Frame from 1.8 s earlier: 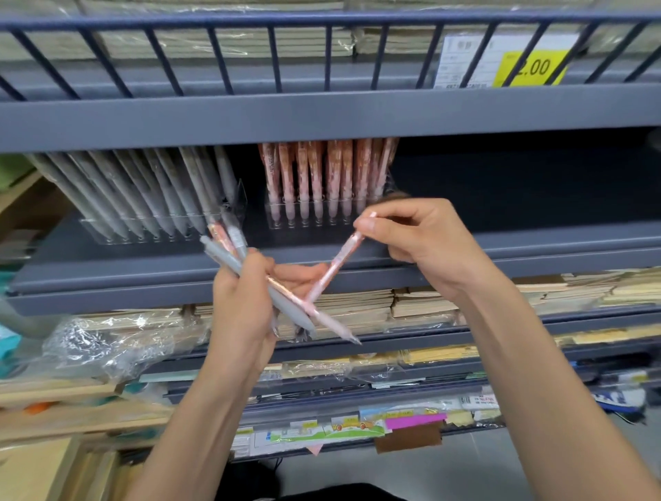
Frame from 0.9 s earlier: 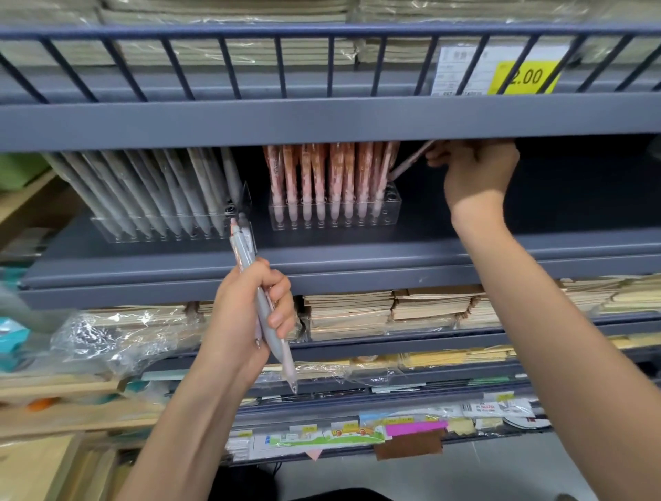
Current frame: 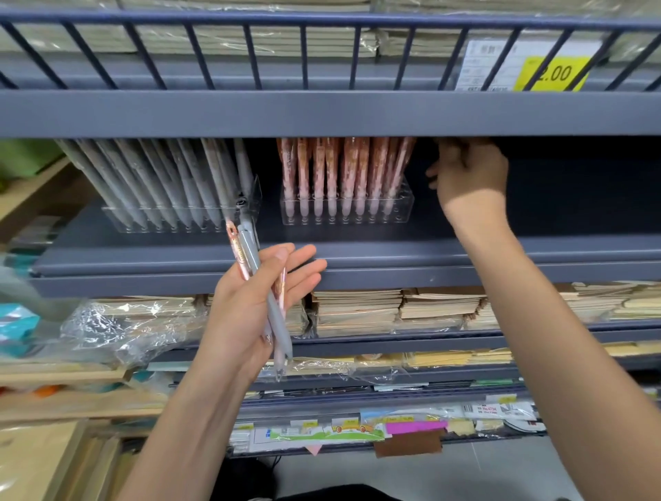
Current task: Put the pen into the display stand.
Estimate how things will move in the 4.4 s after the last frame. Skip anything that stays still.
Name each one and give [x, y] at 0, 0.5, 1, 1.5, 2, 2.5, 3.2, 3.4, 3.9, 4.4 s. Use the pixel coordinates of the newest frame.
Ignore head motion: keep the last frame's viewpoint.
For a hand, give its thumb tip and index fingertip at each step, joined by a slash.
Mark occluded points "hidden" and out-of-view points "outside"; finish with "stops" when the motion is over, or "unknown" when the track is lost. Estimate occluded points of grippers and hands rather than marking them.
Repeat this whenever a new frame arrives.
pink patterned pen: [282, 294] [300, 299] [436, 204] [421, 160] hidden hidden hidden hidden hidden hidden
grey retractable pen: [268, 294] [270, 287] [258, 288] [269, 297] [274, 291] [284, 285] [259, 259] [232, 249] [251, 165] [240, 178]
grey retractable pen: [254, 248] [255, 239] [246, 242] [258, 250] [261, 253] [263, 266] [230, 269] [199, 271] [160, 273] [168, 273]
pink patterned pen: [242, 260] [242, 253] [229, 252] [247, 247] [244, 254] [244, 267] [203, 270] [169, 275] [124, 278] [124, 279]
left hand: [281, 251]/[293, 250] [287, 243]/[292, 241] [263, 234]/[268, 255] [264, 252]/[274, 273] [270, 247]/[291, 254] [277, 264]/[296, 274] [235, 269]/[250, 273] [206, 273]/[217, 284] [147, 272]/[171, 279] [142, 277]/[171, 276]
right hand: [448, 138]/[434, 144] [310, 310]/[308, 311] [420, 211]/[420, 204] [427, 160]/[415, 161] [411, 162]/[412, 170] [417, 165]/[420, 158] [290, 202]/[278, 206] [251, 211]/[241, 206] [268, 155]/[270, 155] [237, 144]/[255, 155]

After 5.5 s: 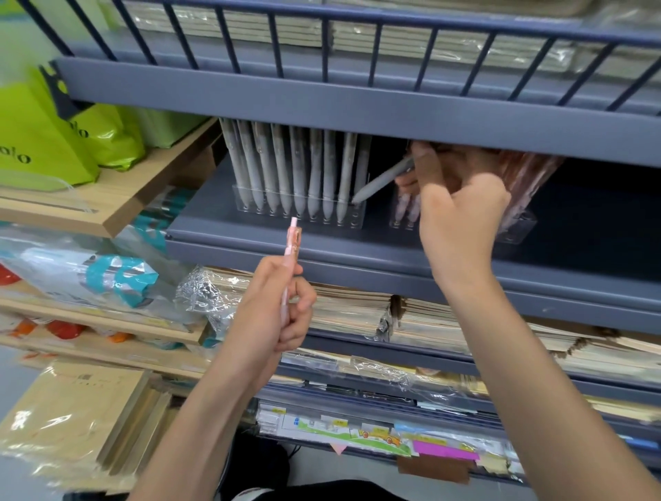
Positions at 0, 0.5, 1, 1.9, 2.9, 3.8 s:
grey retractable pen: [387, 179] [375, 176] [363, 174] stops
pink patterned pen: [289, 263] [301, 273] [308, 275] [563, 270] [617, 241] [564, 198]
left hand: [290, 256]/[303, 271] [296, 280]/[306, 281] [299, 295]/[311, 275] [504, 303]/[506, 300] [548, 275]/[547, 270] [507, 294]/[486, 261]

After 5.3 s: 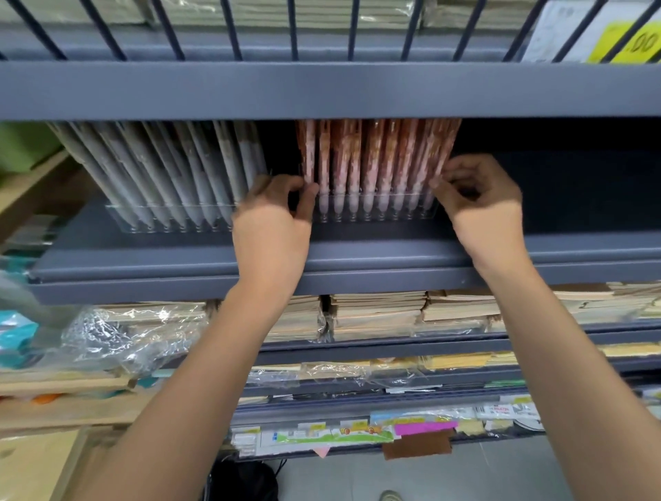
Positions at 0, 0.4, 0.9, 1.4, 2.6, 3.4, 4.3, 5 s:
left hand: [308, 177]/[302, 182] [308, 178]/[297, 183] [305, 181]/[299, 187] [307, 182]/[295, 184] [347, 172]/[339, 180] [376, 172]/[369, 174] [379, 175]/[371, 175] [387, 174]/[386, 192]

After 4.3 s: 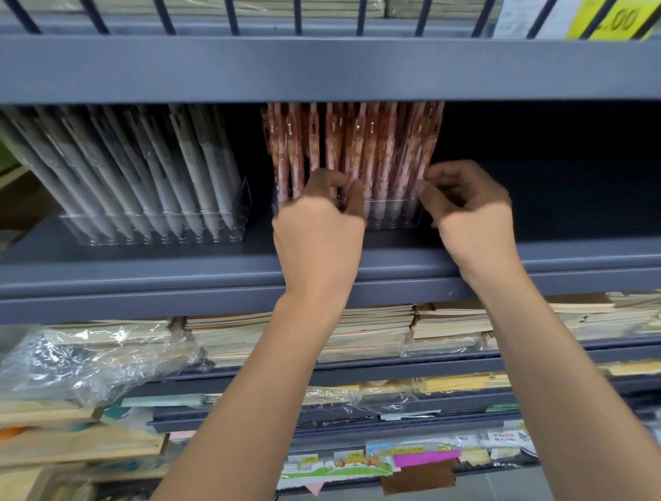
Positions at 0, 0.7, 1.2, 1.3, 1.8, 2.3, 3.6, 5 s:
left hand: [356, 178]/[348, 181] [365, 178]/[366, 199] [373, 174]/[363, 175] [375, 174]/[362, 177] [385, 177]/[385, 196] [391, 173]/[381, 176] [385, 173]/[384, 177] [61, 185]/[47, 183]
right hand: [420, 181]/[428, 169] [422, 184]/[424, 171] [421, 181]/[425, 170] [420, 181]/[425, 170] [420, 185]/[422, 173] [420, 184]/[422, 175] [421, 183]/[423, 174] [220, 187]/[227, 176]

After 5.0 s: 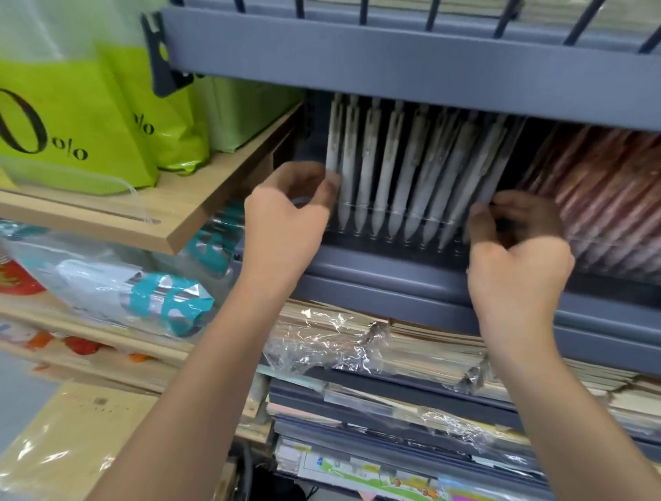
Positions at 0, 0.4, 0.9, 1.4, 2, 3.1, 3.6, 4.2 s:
grey retractable pen: [496, 174] [500, 178] [488, 179] [504, 184] [493, 183] [498, 182] stops
left hand: [333, 174]/[326, 170] [328, 180]/[324, 176] [325, 184]/[323, 176] [323, 185]/[320, 178] [322, 185]/[322, 177] [456, 180]/[443, 184] [449, 187]/[441, 191] [439, 183]/[426, 188]
right hand: [485, 204]/[495, 193] [485, 212]/[491, 202] [480, 215]/[486, 202] [482, 214]/[490, 210] [479, 209]/[482, 208] [482, 222]/[481, 211] stops

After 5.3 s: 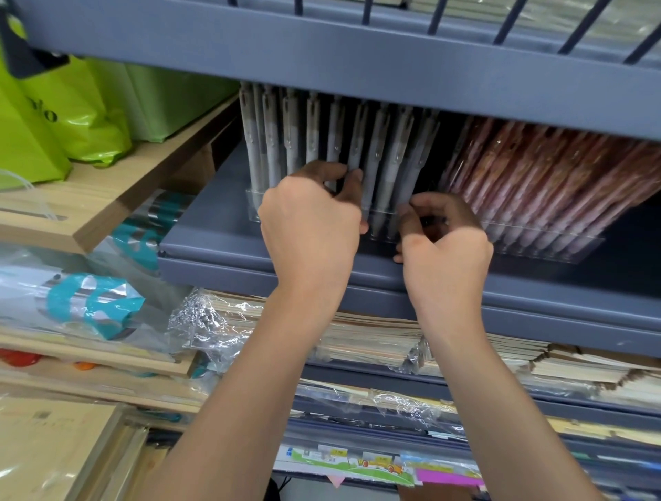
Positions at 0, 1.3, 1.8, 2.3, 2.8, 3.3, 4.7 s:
left hand: [353, 168]/[359, 183] [330, 166]/[331, 166] [318, 164]/[311, 169] [313, 169]/[313, 170] [294, 161]/[284, 167] [294, 167]/[290, 165] [275, 166]/[272, 166]

